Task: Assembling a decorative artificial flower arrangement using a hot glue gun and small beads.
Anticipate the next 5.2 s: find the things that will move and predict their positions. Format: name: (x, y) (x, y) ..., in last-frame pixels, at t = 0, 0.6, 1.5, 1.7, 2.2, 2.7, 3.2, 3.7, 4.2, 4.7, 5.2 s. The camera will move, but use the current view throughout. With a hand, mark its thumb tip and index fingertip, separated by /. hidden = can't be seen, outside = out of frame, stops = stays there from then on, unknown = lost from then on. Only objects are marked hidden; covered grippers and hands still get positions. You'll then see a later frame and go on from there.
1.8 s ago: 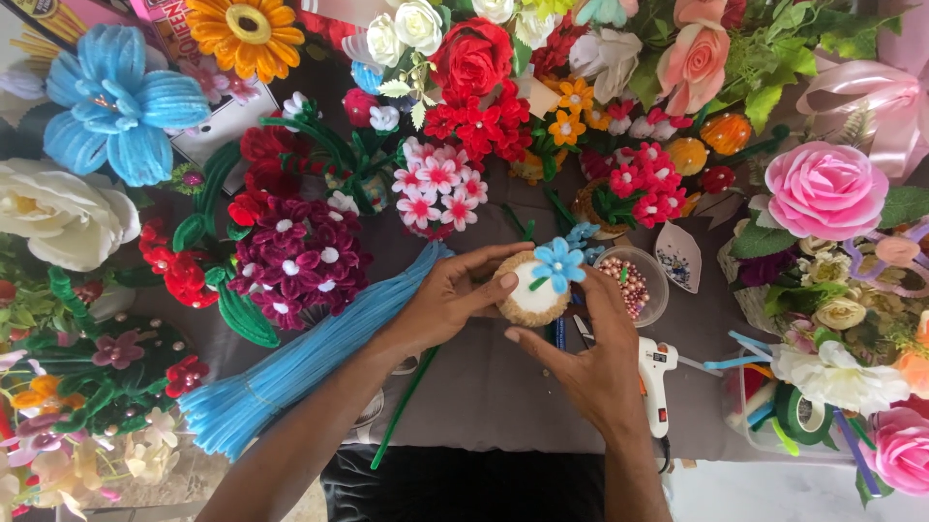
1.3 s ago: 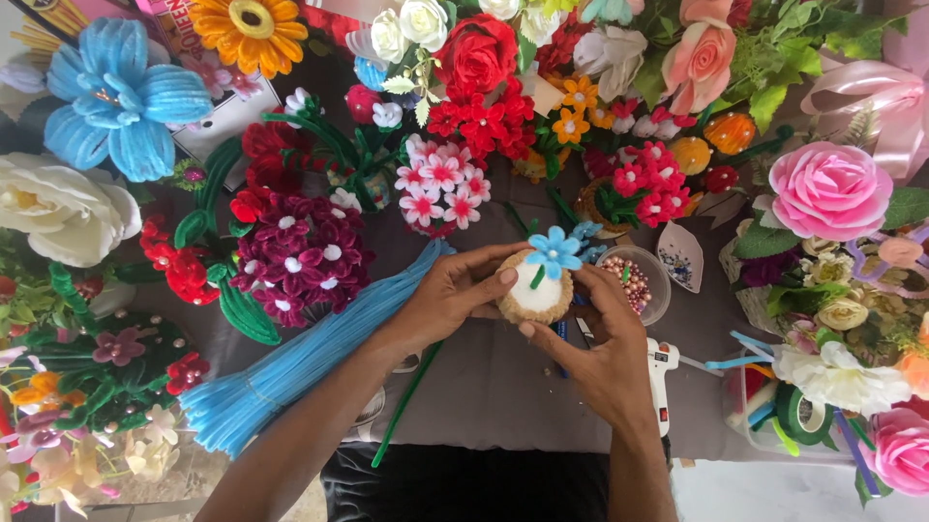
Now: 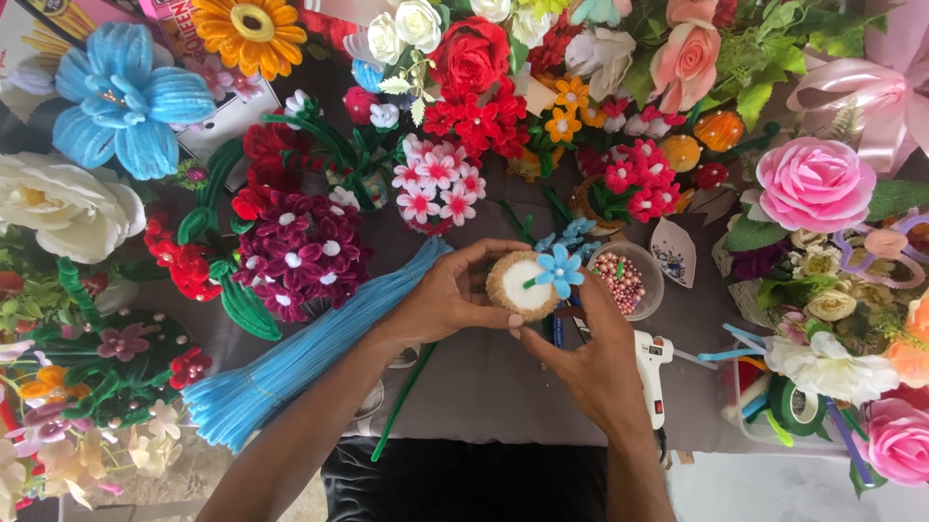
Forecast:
small twine-wrapped pot with blue flower: (524, 286) (515, 301) stops
small blue flower on green pipe-cleaner stem: hidden (546, 246) (546, 246) (545, 246) (534, 217) (551, 232) (544, 246) stops
left hand: (517, 318)/(528, 251) (522, 330)/(529, 259) (514, 303)/(524, 284) (512, 305)/(521, 292) (508, 290)/(516, 251) (524, 251)/(526, 228) (517, 243)/(521, 244) (532, 246)/(535, 242) (525, 245)/(533, 238) (524, 250)/(533, 243) (516, 248)/(525, 238)
right hand: (517, 325)/(552, 256) (509, 331)/(543, 288) (551, 289)/(553, 256) (540, 260)/(542, 238) (536, 217)/(537, 212) (560, 233)/(553, 222) (565, 248)/(557, 231) (560, 251)/(553, 237) (563, 247)/(557, 238) (572, 252)/(567, 242) (565, 267)/(562, 258)

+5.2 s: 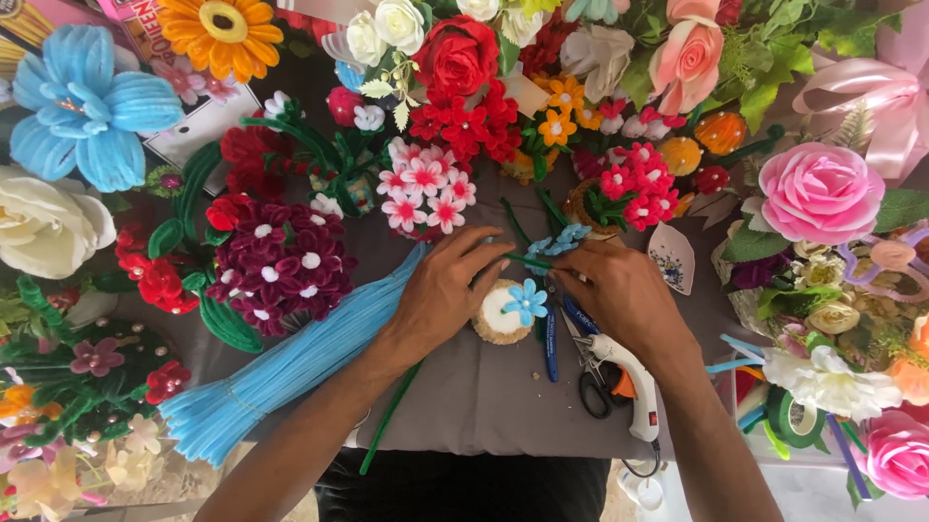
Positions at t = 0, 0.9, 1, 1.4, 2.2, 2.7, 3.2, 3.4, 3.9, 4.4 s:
small blue flower on green pipe-cleaner stem: (515, 223) (519, 205) (522, 209) (522, 231) (535, 243) (536, 249) (529, 248) (537, 246) (531, 249) (528, 250)
left hand: (505, 258)/(514, 248) (503, 249)/(512, 234) (508, 245)/(513, 225) (517, 241)/(526, 227) (521, 248)/(533, 242) (522, 252)/(532, 245) (519, 249)/(524, 236) (521, 251)/(525, 244) (523, 250)/(525, 242) (514, 251)/(525, 238)
right hand: (556, 278)/(553, 268) (527, 230)/(526, 226) (527, 237)/(525, 236) (549, 248)/(547, 225) (555, 244)/(550, 237) (553, 254)/(549, 249) (572, 250)/(569, 238) (574, 253)/(572, 237) (555, 255)/(546, 240) (558, 256)/(548, 246)

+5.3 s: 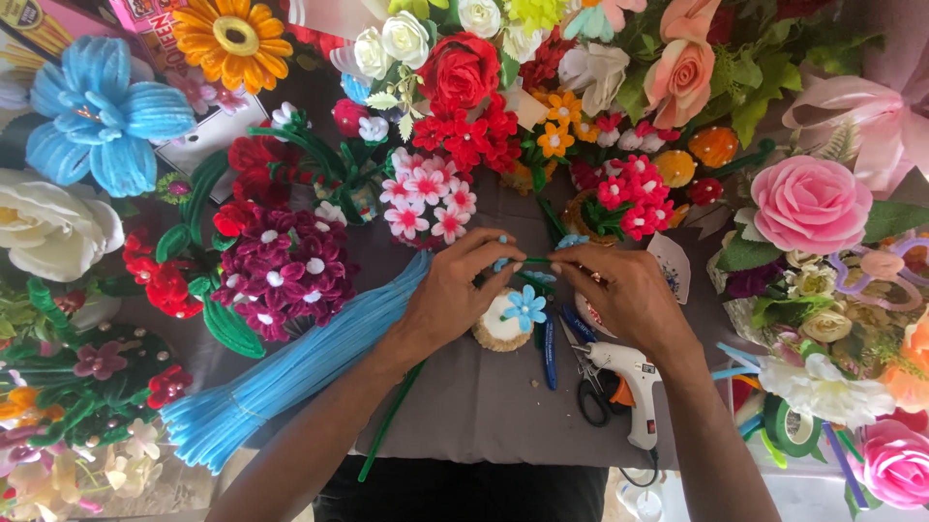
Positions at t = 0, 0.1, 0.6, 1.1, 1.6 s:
left hand: (513, 264)/(524, 251) (514, 265)/(525, 248) (504, 267)/(512, 249) (482, 283)/(490, 267) (507, 392)/(512, 380)

